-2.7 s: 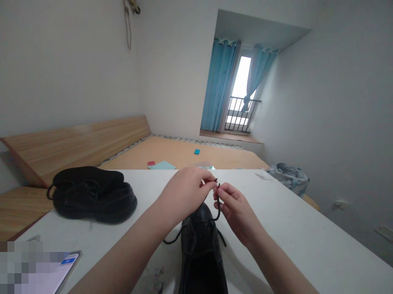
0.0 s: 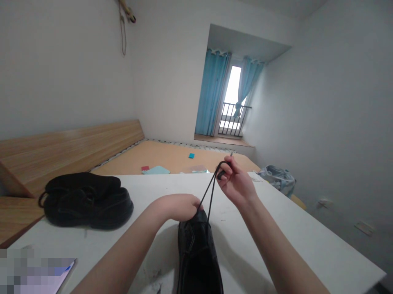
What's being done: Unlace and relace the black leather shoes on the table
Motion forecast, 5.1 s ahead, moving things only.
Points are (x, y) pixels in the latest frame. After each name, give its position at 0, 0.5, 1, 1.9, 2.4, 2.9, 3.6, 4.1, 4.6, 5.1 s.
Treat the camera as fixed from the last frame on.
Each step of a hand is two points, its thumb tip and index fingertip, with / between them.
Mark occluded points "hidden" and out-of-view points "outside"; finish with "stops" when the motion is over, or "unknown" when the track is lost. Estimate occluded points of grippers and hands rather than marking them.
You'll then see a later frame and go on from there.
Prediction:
black shoelace: (211, 196) (213, 179) (197, 220) (212, 222) (208, 214) (200, 204) (185, 221) (182, 228) (180, 234) (183, 235)
left hand: (193, 212)/(201, 215) (216, 184)/(217, 194) (181, 185)/(185, 180) (205, 227)/(205, 235) (209, 167)/(211, 166) (210, 173)/(215, 173) (193, 203)/(185, 216) (176, 218)/(176, 226) (175, 226)/(176, 234) (182, 229)/(179, 236)
right hand: (229, 154)/(230, 161) (227, 153)/(223, 161) (227, 213)/(234, 224) (214, 232)/(215, 233) (209, 185)/(207, 189) (195, 208)/(193, 216) (198, 213)/(191, 215) (195, 218)/(196, 220) (195, 236)/(190, 230) (203, 239)/(191, 237)

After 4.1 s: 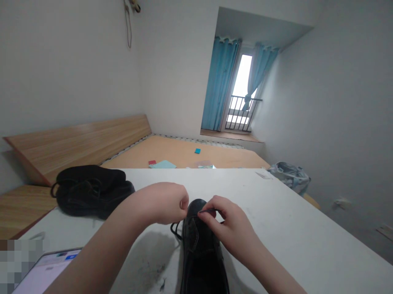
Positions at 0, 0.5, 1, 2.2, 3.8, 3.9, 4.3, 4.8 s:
black leather shoe: (203, 249) (202, 252) (203, 251) (205, 249) hidden (203, 260) (203, 252) (204, 252)
black shoelace: (186, 226) (184, 232) (187, 234) (209, 217) (208, 229) (208, 230) (215, 205) (219, 202)
left hand: (180, 215)/(179, 223) (178, 223)/(180, 231) (186, 227)/(183, 234) (221, 185)/(217, 194) unknown
right hand: (200, 216)/(201, 218) (200, 235)/(195, 228) (209, 238)/(195, 235) (221, 189)/(218, 204) (210, 221)/(220, 256) (216, 202)/(222, 234) (224, 173)/(225, 181) (225, 177)/(226, 183)

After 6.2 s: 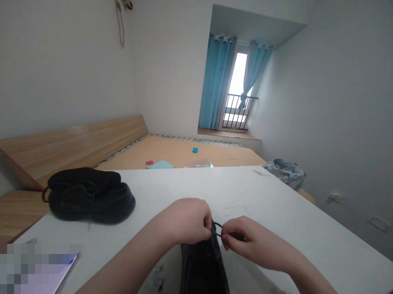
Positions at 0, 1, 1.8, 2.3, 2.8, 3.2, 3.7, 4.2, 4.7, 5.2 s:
black shoelace: (217, 230) (220, 235) (204, 218) (191, 225) (193, 230) (174, 253) (208, 226) (215, 221) (215, 226) (227, 233)
left hand: (205, 234)/(208, 239) (204, 225)/(204, 233) (202, 189)/(211, 197) (179, 224)/(178, 237) (186, 222)/(184, 237) (186, 229)/(184, 244) (214, 197)/(215, 202) (220, 189)/(221, 195) (237, 197)/(235, 205) (205, 220)/(209, 231)
right hand: (229, 241)/(234, 255) (218, 223)/(219, 230) (206, 196)/(205, 210) (192, 233)/(197, 236) (198, 231)/(194, 238) (201, 238)/(196, 239) (223, 192)/(223, 206) (218, 190)/(212, 202) (230, 199)/(219, 220) (241, 215)/(244, 264)

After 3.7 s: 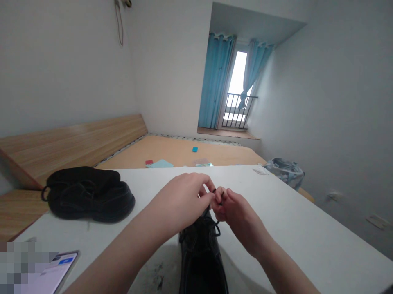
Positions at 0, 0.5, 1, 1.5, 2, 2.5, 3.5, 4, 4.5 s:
black leather shoe: (201, 251) (201, 251) (201, 251) (198, 250) (200, 253) (198, 242) stops
black shoelace: (206, 224) (214, 219) (213, 224) (224, 230) (218, 212) (211, 185) (196, 198) (194, 198) (200, 204)
left hand: (212, 195)/(213, 200) (218, 187)/(220, 193) (235, 195)/(233, 203) (203, 218)/(207, 229) (200, 211)/(207, 220) (221, 191)/(209, 212) (212, 170)/(203, 188) (212, 181)/(204, 195) (206, 183)/(204, 203)
right hand: (221, 190)/(221, 204) (216, 188)/(210, 200) (227, 197)/(217, 218) (237, 213)/(241, 260) (232, 146)/(233, 172) (201, 151)/(200, 163) (201, 196)/(200, 192) (193, 201)/(202, 202) (201, 192)/(201, 202)

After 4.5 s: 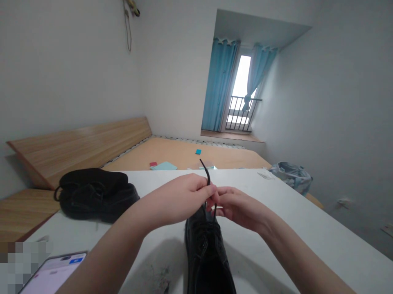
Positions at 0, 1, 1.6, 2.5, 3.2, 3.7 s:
black shoelace: (209, 208) (208, 235) (205, 235) (202, 230) (207, 240) (204, 235)
left hand: (215, 188)/(213, 207) (181, 235)/(185, 223) (199, 232)/(187, 252) (203, 227)/(206, 244) (198, 257)/(204, 254) (193, 224)/(183, 244)
right hand: (210, 197)/(210, 206) (225, 247)/(227, 248) (215, 231)/(228, 247) (203, 231)/(203, 248) (207, 254)/(213, 253) (225, 240)/(222, 250)

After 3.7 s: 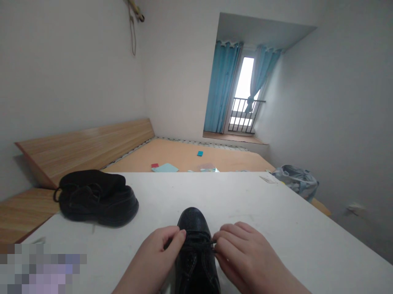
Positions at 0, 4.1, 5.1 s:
black shoelace: (198, 243) (313, 208) (313, 208)
black leather shoe: (98, 207) (185, 269) (173, 263)
black shoelace: (57, 194) (57, 194) (207, 211)
left hand: (187, 230)/(176, 251) (186, 247)/(190, 247) (166, 252)/(161, 225)
right hand: (220, 250)/(216, 260) (216, 257)/(211, 257) (203, 182)/(210, 201)

